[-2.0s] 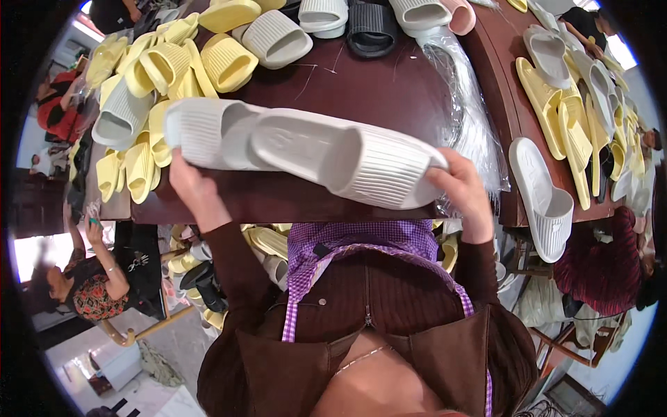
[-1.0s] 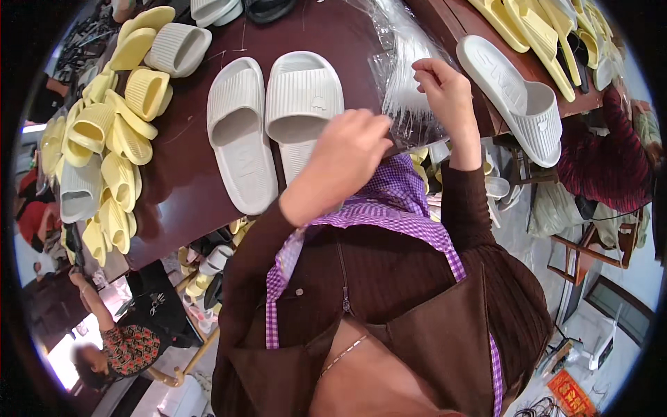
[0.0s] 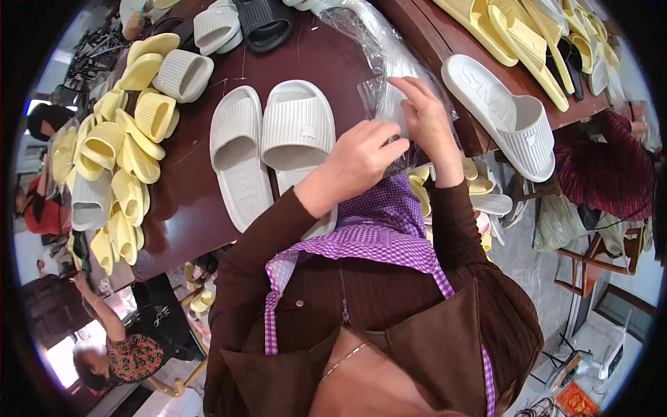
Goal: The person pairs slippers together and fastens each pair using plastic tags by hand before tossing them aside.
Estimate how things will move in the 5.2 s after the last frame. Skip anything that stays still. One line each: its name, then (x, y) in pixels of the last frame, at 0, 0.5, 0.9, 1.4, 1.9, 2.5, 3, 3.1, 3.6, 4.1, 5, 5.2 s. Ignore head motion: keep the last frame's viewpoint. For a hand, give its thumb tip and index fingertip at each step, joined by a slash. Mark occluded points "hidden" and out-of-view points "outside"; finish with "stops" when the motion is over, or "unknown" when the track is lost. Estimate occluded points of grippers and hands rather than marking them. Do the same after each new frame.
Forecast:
light grey ribbed slipper: (299, 141) (299, 141) (299, 141) (299, 141) (299, 141) (299, 141) (299, 141) (299, 141) (297, 144) (295, 146) (298, 159) (298, 159)
thin plastic tag fastener: hidden (326, 212) (308, 159) (315, 168) (307, 206) (309, 173) (291, 119) (288, 115) (277, 94) (267, 74) (265, 83) (258, 70)
left hand: (393, 150)/(398, 147) (250, 142)/(259, 136) (288, 127)/(295, 113) (284, 220)/(289, 218) (293, 249)/(283, 252) (296, 213)/(289, 222) (302, 174)/(300, 178) (302, 173)/(302, 175) unknown
right hand: (407, 98)/(398, 81) (399, 103)/(391, 94) (316, 175)/(313, 176) (325, 137)/(330, 148) (334, 185)/(350, 186) (324, 151)/(347, 157) (294, 77)/(309, 75) (287, 86)/(301, 81) (283, 92)/(295, 78) (284, 75)/(290, 70) (280, 88)/(281, 85) (273, 75)/(270, 73)

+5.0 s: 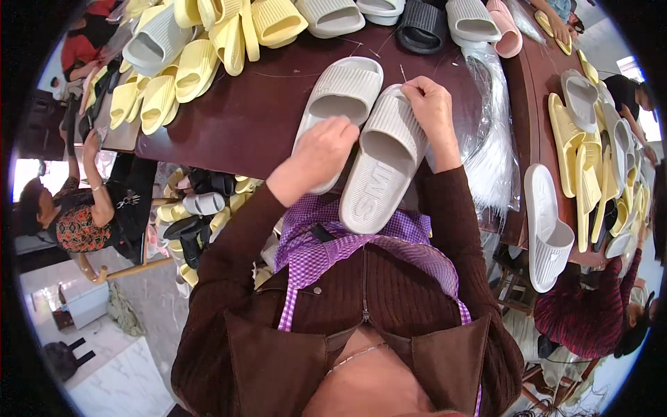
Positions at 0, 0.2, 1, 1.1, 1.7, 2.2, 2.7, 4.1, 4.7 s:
light grey ribbed slipper: (338, 107) (339, 111) (334, 105) (336, 104) (354, 131) (354, 131) (354, 131) (354, 131) (362, 118)
light grey ribbed slipper: (385, 158) (385, 158) (385, 158) (385, 158) (385, 158) (385, 158) (385, 158) (385, 158) (420, 118)
thin plastic tag fastener: (402, 75) (403, 61) (406, 63) (407, 63) (409, 64) (409, 63) (404, 70) hidden hidden
left hand: (346, 142)/(347, 140) (344, 124)/(349, 120) (345, 116)/(352, 108) (349, 114)/(355, 102) (405, 71)/(403, 68) (400, 63)/(400, 64) (401, 64)/(402, 64) (322, 56)/(324, 52) (322, 96)/(329, 100)
right hand: (406, 88)/(406, 86) (406, 74)/(405, 70) (366, 60)/(362, 58) (385, 51)/(382, 49) (415, 63)/(413, 56) (416, 71)/(413, 71) (408, 76)/(410, 76) (426, 114)/(425, 108) (383, 110)/(399, 107)

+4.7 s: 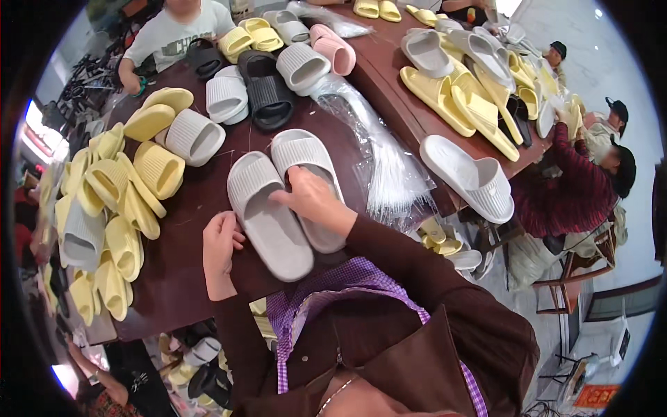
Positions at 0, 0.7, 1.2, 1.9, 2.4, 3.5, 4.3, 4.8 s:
light grey ribbed slipper: (268, 216) (471, 53) (448, 71) (409, 95) stops
light grey ribbed slipper: (310, 182) (487, 22) (467, 53) (457, 105) stops
yellow ribbed slipper: (158, 169) (158, 169) (160, 172) (226, 210) (290, 224) (309, 215) stops
yellow ribbed slipper: hidden (142, 153) (138, 160) (169, 177) (214, 233) (248, 225) stops
thin plastic tag fastener: hidden hidden hidden hidden hidden hidden (357, 228) (299, 248)
left hand: (230, 216)/(237, 215) (221, 202)/(224, 196) (175, 176)/(182, 172) (275, 230)/(281, 221) (183, 241)/(187, 230) (362, 217)/(352, 213) (339, 254)/(338, 253) (247, 307)/(246, 305)
right hand: (280, 196)/(290, 185) (488, 35)/(493, 33) (477, 48)/(482, 48) (269, 201)/(265, 197) (321, 204)/(311, 196) (374, 150)/(370, 144) (377, 160)/(373, 154) (376, 163)/(371, 157)

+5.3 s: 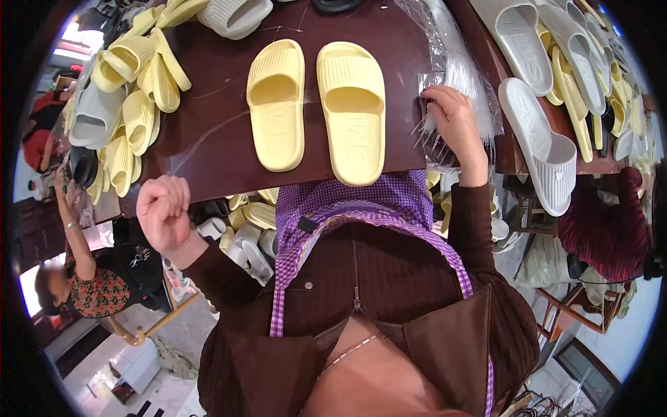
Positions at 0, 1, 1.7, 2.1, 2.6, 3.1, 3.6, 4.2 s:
thin plastic tag fastener: (224, 125) (402, 142) (322, 117) (338, 116) (336, 96) (312, 134) (308, 126) (303, 21)
left hand: (169, 201)/(171, 209) (381, 145)/(389, 135) (327, 199)/(323, 199) (340, 151)/(332, 158) (348, 135)/(339, 139) (316, 181)/(311, 182) (293, 158)/(290, 158) (294, 91)/(290, 93)
right hand: (435, 101)/(431, 92) (420, 132)/(417, 136) (377, 150)/(389, 156) (361, 98)/(378, 106) (365, 41)/(375, 44) (343, 58)/(348, 57) (345, 60)/(349, 58) (316, 30)/(315, 28)

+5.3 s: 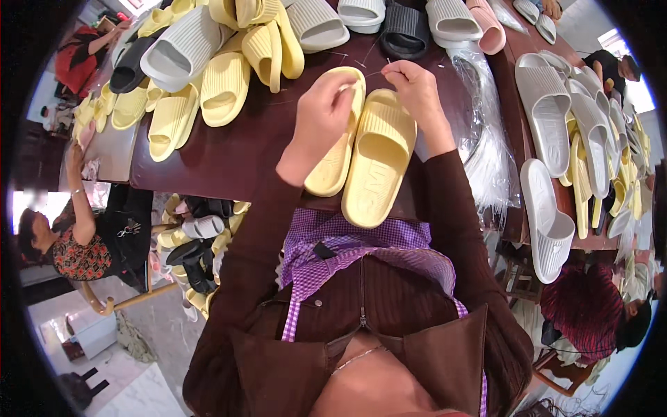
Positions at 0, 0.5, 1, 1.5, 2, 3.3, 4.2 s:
yellow ribbed slipper: (378, 157) (378, 157) (378, 157) (378, 157) (378, 157) (378, 157) (402, 107)
yellow ribbed slipper: (336, 136) (336, 136) (336, 136) (336, 136) (336, 136) (336, 136) (349, 130)
thin plastic tag fastener: (369, 76) (387, 71) (380, 75) (380, 76) (380, 80) hidden hidden
left hand: (350, 92)/(352, 83) (373, 75)/(372, 73) (372, 71)/(374, 71) (376, 72)/(377, 71) (378, 76)/(379, 76) (351, 54)/(356, 52) (332, 61)/(333, 71)
right hand: (391, 74)/(388, 70) (399, 74)/(396, 69) (387, 90)/(385, 87) (385, 88)/(384, 87) (383, 89)/(381, 87) (419, 71)/(419, 66) (369, 108)/(386, 99)

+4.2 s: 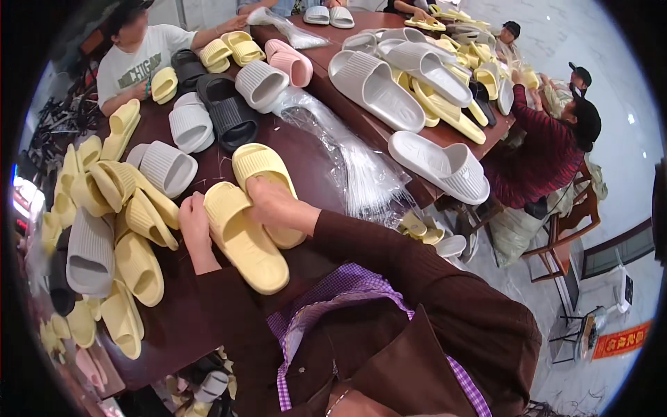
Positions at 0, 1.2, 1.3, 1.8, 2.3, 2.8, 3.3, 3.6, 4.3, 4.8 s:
light grey ribbed slipper: (375, 90) (375, 90) (375, 90) (375, 90) (403, 54) (397, 55) (388, 55) (379, 56) hidden hidden
yellow ribbed slipper: (268, 188) (424, 56) (418, 53) (426, 59) (439, 49) (437, 52) (433, 59) (427, 69) stops
yellow ribbed slipper: (245, 237) (422, 101) (414, 100) (426, 96) (436, 75) (444, 81) (467, 113) stops
nested pair of yellow slippers: (151, 212) (151, 212) (151, 212) (151, 212) (151, 212) (151, 212) (151, 212) (151, 212) (161, 217) (227, 200)
left hand: (196, 192)/(203, 198) (199, 198)/(204, 198) (203, 197)/(208, 197) (332, 128)/(327, 107) (375, 105)/(374, 80) (351, 14)/outside (303, 91)/(244, 34) (170, 227)/(150, 211) (190, 241)/(159, 239) (231, 260)/(205, 247)
right hand: (247, 208)/(253, 191) (420, 85)/(417, 70) (413, 87)/(408, 68) (421, 87)/(412, 69) (441, 69)/(431, 56) (451, 78)/(445, 59) (478, 88)/(468, 72) (410, 207)/(390, 193) (272, 263)/(252, 242) (282, 208)/(273, 197)

